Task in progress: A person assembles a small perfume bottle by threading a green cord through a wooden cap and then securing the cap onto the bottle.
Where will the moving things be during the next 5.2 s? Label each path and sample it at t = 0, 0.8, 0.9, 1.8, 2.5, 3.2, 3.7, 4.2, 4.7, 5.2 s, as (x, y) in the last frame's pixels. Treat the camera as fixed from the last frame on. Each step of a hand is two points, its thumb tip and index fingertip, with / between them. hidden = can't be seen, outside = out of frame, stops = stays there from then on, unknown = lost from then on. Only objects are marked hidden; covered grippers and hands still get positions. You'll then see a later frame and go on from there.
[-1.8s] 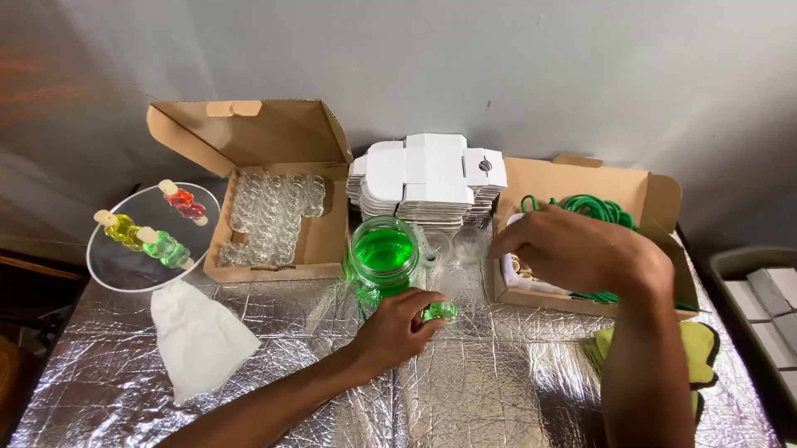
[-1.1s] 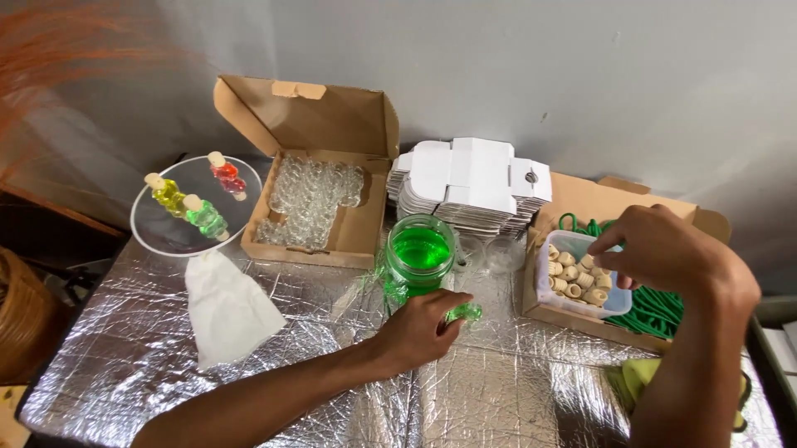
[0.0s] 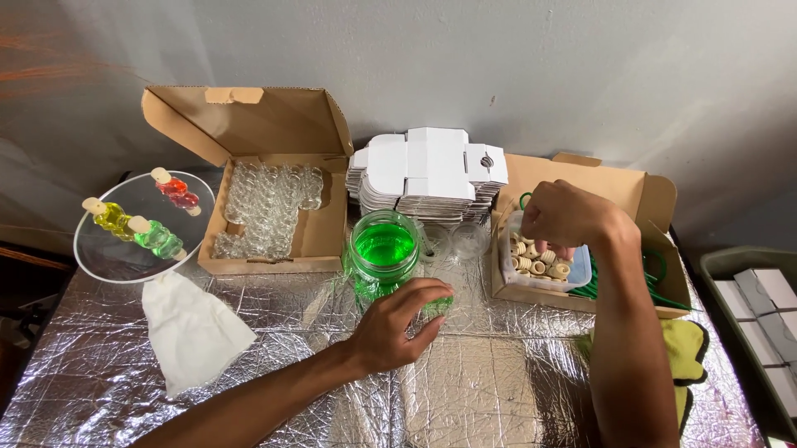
green cord: hidden hidden hidden hidden hidden (594, 186) (681, 116) (590, 265) (491, 305) (474, 305)
left hand: (442, 320)/(449, 294) (448, 323)/(452, 300) (443, 317)/(450, 297) (431, 318)/(430, 300) (439, 314)/(450, 296) (443, 321)/(454, 300) (448, 326)/(454, 303) (452, 332)/(456, 301) (448, 323)/(448, 292) (440, 314)/(434, 284)
right hand: (536, 233)/(549, 243) (528, 232)/(544, 248) (532, 228)/(546, 233) (450, 312)/(441, 308) (572, 192)/(571, 184) (628, 183)/(604, 188) (735, 100)/(738, 90) (642, 233)/(625, 214) (541, 329)/(495, 307) (483, 395)/(478, 396)

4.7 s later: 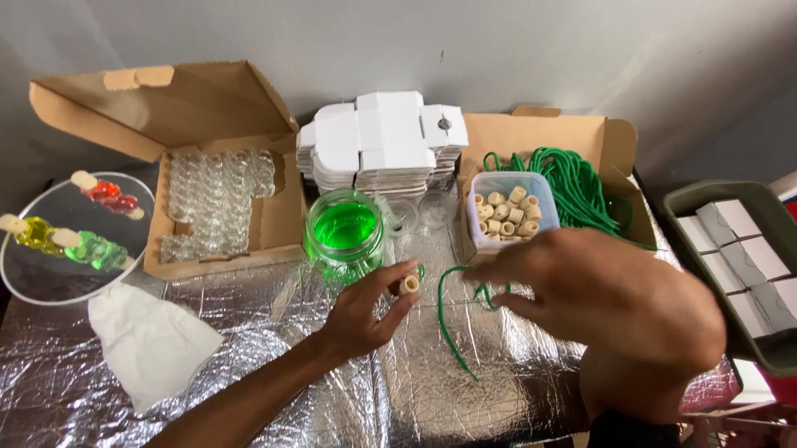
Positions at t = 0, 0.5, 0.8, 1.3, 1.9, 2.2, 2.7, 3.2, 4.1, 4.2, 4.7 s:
wooden bottle cap: (410, 284) (398, 277) (401, 279) (395, 272) (401, 282) (402, 283) (401, 286) (402, 288) (408, 290) (409, 291) (414, 297)
green cord: (451, 280) (443, 277) (434, 273) (448, 270) (443, 270) (429, 270) (424, 283) (421, 282) (479, 276) (484, 277) (501, 286)
left hand: (416, 300)/(412, 268) (406, 292)/(397, 262) (406, 287)/(401, 265) (399, 279)/(398, 267) (411, 294)/(408, 274) (412, 297)/(405, 276) (412, 300)/(406, 277) (413, 300)/(406, 277) (412, 302)/(409, 275) (413, 303)/(410, 276) (417, 310)/(415, 285)
right hand: (503, 299)/(455, 282) (459, 365)/(455, 367) (431, 353)/(440, 345) (462, 366)/(434, 364) (439, 296)/(429, 292) (444, 275)/(435, 264) (431, 286)/(428, 277) (429, 288)/(426, 279) (435, 297)/(433, 296) (434, 302)/(437, 297) (423, 303)/(439, 305)

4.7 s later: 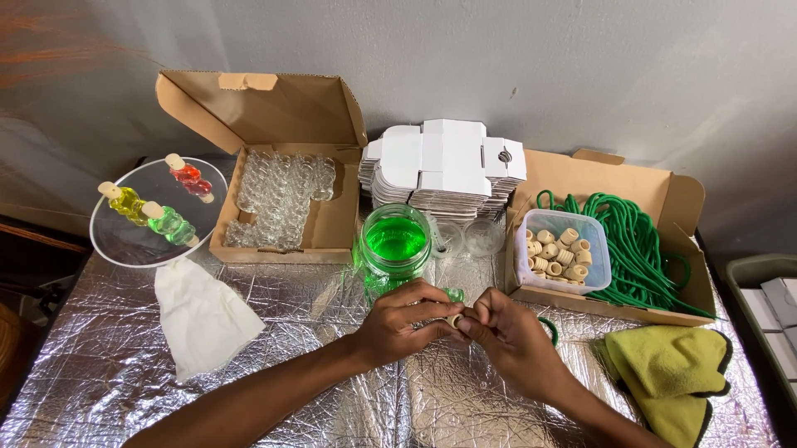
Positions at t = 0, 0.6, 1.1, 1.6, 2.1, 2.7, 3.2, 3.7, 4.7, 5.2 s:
wooden bottle cap: (455, 320) (459, 315) (460, 324) (492, 300) (460, 317) (491, 301) (451, 320) (446, 321) (417, 298) (443, 328)
green cord: (545, 325) (551, 328) (511, 318) (470, 308) (489, 324) (469, 322) (477, 329) (472, 336) (464, 298) (470, 341)
left hand: (456, 334)/(459, 308) (445, 314)/(448, 313) (428, 314)/(433, 324) (445, 343)/(446, 304) (450, 327)/(448, 309) (454, 351)/(452, 295) (456, 334)/(458, 310) (449, 330)/(451, 312) (421, 305)/(421, 289) (443, 337)/(450, 320)
right hand: (463, 328)/(479, 332) (462, 323)/(490, 329) (461, 330)/(466, 318) (491, 302)/(494, 304) (461, 328)/(460, 315) (494, 304)/(494, 305) (457, 334)/(465, 328) (446, 348)/(453, 290) (503, 303)/(497, 328) (458, 353)/(454, 342)

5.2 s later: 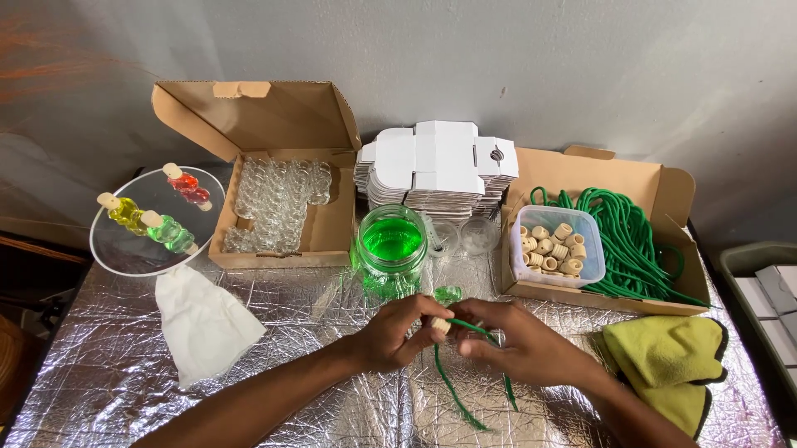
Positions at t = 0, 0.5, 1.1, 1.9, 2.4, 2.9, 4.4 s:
wooden bottle cap: (440, 325) (455, 320) (460, 314) (454, 340) (428, 317) (397, 305) hidden
green cord: (466, 336) (476, 352) (476, 356) (478, 353) (457, 323) (454, 305) (447, 297)
left hand: (439, 333)/(446, 317) (449, 331)/(451, 306) (449, 332)/(456, 297) (451, 337)/(458, 334) (430, 327)/(434, 313) (413, 306)/(404, 302) (444, 310)/(446, 285)
right hand: (454, 348)/(450, 338) (447, 335)/(448, 316) (460, 321)/(461, 308) (443, 375)/(434, 293) (461, 333)/(474, 362) (477, 311)/(472, 313) (479, 306)/(469, 289)

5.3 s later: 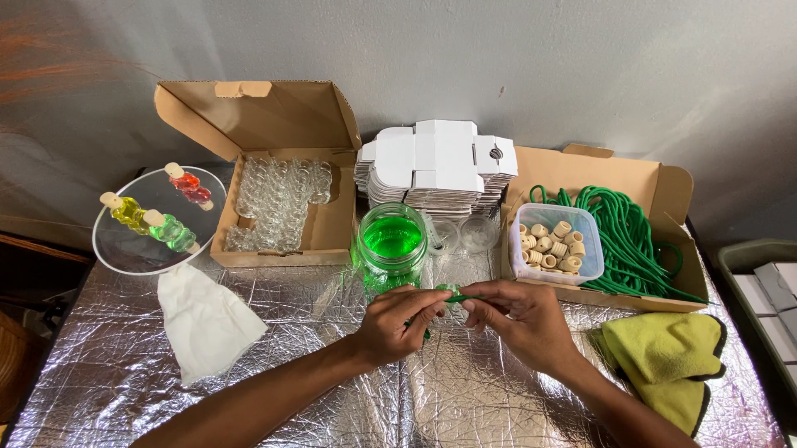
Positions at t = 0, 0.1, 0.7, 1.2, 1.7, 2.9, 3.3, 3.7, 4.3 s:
green cord: (446, 302) (446, 302) (446, 300) (452, 295) (441, 312) (437, 320) (445, 313) (452, 307) (455, 309)
left hand: (440, 307)/(448, 294) (439, 307)/(448, 292) (438, 301)/(444, 299) (431, 294)/(434, 297) (430, 302)/(433, 301) (436, 324)/(440, 295) (449, 317)/(459, 300) (448, 313)/(452, 301) (445, 313)/(453, 301)
right hand: (465, 310)/(459, 291) (469, 308)/(461, 290) (480, 294)/(478, 295) (510, 281)/(507, 281) (471, 312)/(462, 285) (464, 327)/(460, 322) (457, 325)/(449, 315) (462, 314)/(455, 298) (462, 318)/(462, 305)

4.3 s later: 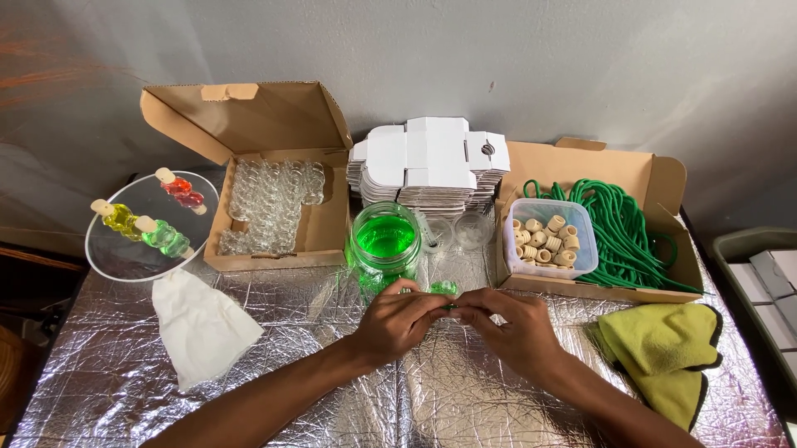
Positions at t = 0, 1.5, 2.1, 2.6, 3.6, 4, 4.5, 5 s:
small wooden bead: hidden hidden hidden hidden hidden (592, 249) (593, 230) hidden
right hand: (457, 316)/(456, 303) (581, 254)/(554, 246) (554, 248)/(567, 270) (549, 244)/(562, 269) (553, 242)/(558, 264) (557, 227)/(562, 231) (578, 228)/(591, 223) (574, 220)/(583, 205)

